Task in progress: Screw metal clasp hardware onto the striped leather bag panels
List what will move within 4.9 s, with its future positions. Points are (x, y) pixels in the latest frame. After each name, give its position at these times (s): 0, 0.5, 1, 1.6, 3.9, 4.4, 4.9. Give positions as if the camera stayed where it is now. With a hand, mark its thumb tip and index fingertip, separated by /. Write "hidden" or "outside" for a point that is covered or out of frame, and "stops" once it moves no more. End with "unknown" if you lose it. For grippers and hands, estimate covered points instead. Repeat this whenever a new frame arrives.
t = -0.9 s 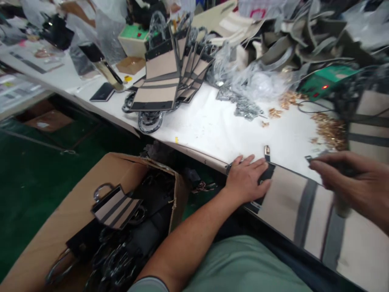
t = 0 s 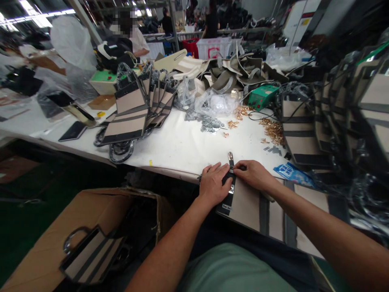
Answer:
striped beige and black bag panel: (277, 211) (278, 212) (277, 211) (281, 211) hidden (286, 211) (283, 209)
screwdriver-like hand tool: hidden hidden hidden (248, 159) (228, 150) (234, 161) (236, 159)
left hand: (231, 179)/(231, 167) (231, 174)/(234, 169) (232, 171)/(236, 171) (232, 171)/(235, 171) unknown
right hand: (235, 171)/(234, 173) (236, 171)/(238, 172) (242, 168)/(240, 167) (260, 141)/(257, 153) (215, 145)/(224, 158) (238, 142)/(243, 155) (239, 143)/(243, 157)

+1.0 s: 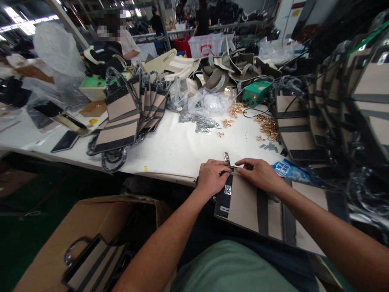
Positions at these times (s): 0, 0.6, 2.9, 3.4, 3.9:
striped beige and black bag panel: (277, 209) (280, 210) hidden (285, 209) (282, 207)
screwdriver-like hand tool: hidden (242, 161) (221, 153) (228, 163) (229, 161)
right hand: (238, 169)/(236, 167) (252, 142)/(250, 153) (208, 148)/(217, 160) (230, 144)/(236, 157) (231, 144)/(236, 159)

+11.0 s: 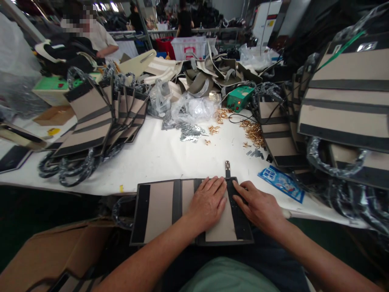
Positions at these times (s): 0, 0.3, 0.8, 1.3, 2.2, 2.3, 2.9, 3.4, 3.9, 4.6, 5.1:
screwdriver-like hand tool: (280, 213) (282, 211) hidden hidden (263, 203) stops
small metal backing plate: hidden hidden hidden (247, 152) (229, 184) (231, 186) (230, 186) (232, 185) stops
left hand: (225, 200)/(228, 184) (225, 200)/(228, 184) (224, 201)/(228, 184) (224, 202)/(227, 185) (226, 192)/(228, 183) (226, 192)/(229, 183) (229, 191)/(231, 186) (229, 189)/(230, 187) stops
right hand: (237, 196)/(233, 183) (237, 197)/(232, 183) (248, 157)/(247, 154) (249, 154)/(250, 156) (234, 188)/(233, 187) (235, 188)/(234, 187) (233, 186)/(231, 187) (236, 187)/(232, 187) stops

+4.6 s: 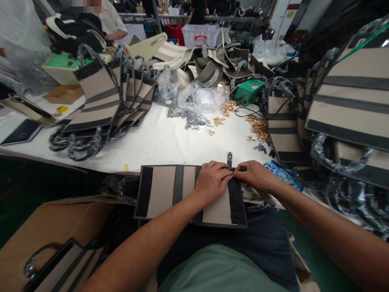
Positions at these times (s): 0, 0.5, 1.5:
screwdriver-like hand tool: (263, 193) (262, 194) (247, 168)
right hand: (234, 175)/(235, 178) (235, 176)/(235, 176) (257, 149)/(257, 160)

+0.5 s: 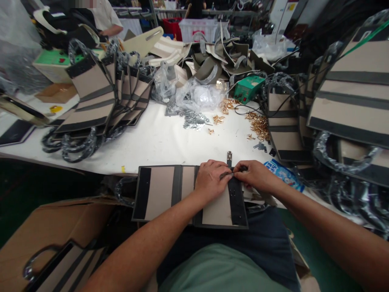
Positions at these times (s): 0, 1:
screwdriver-like hand tool: (264, 194) (248, 168)
right hand: (236, 175)/(235, 176) (259, 149)/(258, 160)

